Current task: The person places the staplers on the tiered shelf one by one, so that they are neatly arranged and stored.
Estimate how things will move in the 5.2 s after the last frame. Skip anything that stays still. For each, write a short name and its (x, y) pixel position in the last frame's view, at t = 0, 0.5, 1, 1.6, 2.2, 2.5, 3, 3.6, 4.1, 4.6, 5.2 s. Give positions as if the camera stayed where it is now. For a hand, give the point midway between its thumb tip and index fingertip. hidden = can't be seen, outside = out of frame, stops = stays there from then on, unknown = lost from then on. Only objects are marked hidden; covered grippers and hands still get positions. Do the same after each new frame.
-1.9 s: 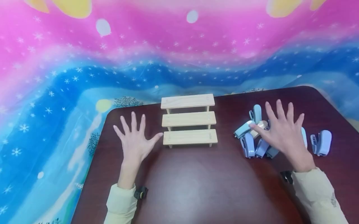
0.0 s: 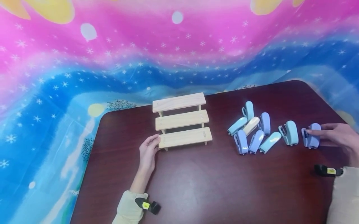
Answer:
lavender mini stapler: (312, 136) (310, 130) (311, 118) (294, 98) (247, 89) (229, 92) (207, 92) (198, 92) stops
right hand: (322, 129) (315, 130) (321, 114) (302, 90) (252, 80) (233, 84) (210, 85) (199, 85) (197, 84) (214, 78) (260, 90)

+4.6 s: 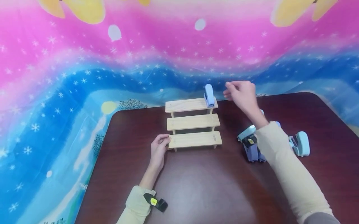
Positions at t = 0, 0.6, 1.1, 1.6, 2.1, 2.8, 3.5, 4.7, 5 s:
mint green mini stapler: (301, 144) (301, 144) (301, 144) (301, 144) (301, 144) (303, 143) hidden (317, 118) (312, 110)
right hand: (229, 84) (275, 98) (290, 110) (308, 120) (307, 126) (308, 137) unknown

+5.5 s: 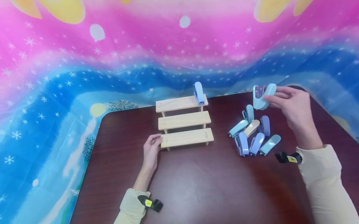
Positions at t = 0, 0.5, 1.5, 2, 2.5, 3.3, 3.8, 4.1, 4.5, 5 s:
mint green mini stapler: (264, 97) (244, 91) (213, 82) (196, 85) (187, 90) (182, 95) stops
right hand: (271, 91) (251, 84) (218, 74) (200, 79) (189, 84) (182, 91) (185, 88) (200, 94) (229, 101) (254, 104)

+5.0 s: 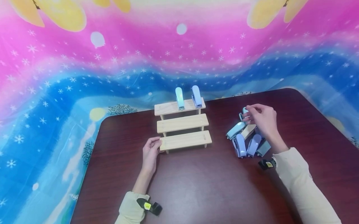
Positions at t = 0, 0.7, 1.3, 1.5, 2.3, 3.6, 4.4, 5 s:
lavender mini stapler: (261, 128) (261, 128) (261, 128) (261, 128) (261, 127) (264, 106) (257, 88) (244, 79)
right hand: (249, 106) (269, 109) (269, 115) (267, 118) (264, 125) (269, 102) (263, 80) (252, 70)

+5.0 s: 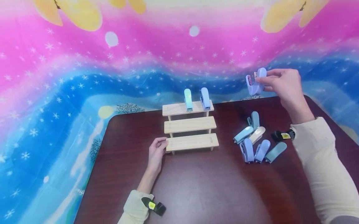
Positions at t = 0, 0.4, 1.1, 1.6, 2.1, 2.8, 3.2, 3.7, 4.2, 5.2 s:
lavender mini stapler: (256, 82) (246, 78) (224, 78) (209, 81) (193, 86) (176, 96) (172, 99) (171, 101) stops
right hand: (263, 74) (252, 69) (228, 69) (212, 74) (196, 80) (177, 91) (173, 95) (170, 98) (189, 106) (251, 115)

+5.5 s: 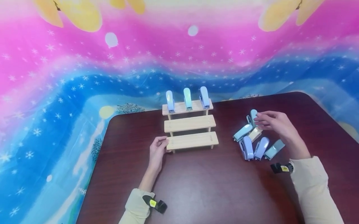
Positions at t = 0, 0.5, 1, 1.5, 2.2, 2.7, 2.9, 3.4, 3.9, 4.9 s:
lavender mini stapler: (261, 149) (261, 149) (261, 149) (262, 147) (269, 137) (273, 130) (276, 124) (264, 117) (244, 114) (215, 119)
right hand: (260, 115) (270, 121) (266, 130) (264, 141) (273, 131) (280, 123) (283, 117) (271, 109) (249, 106) (219, 111)

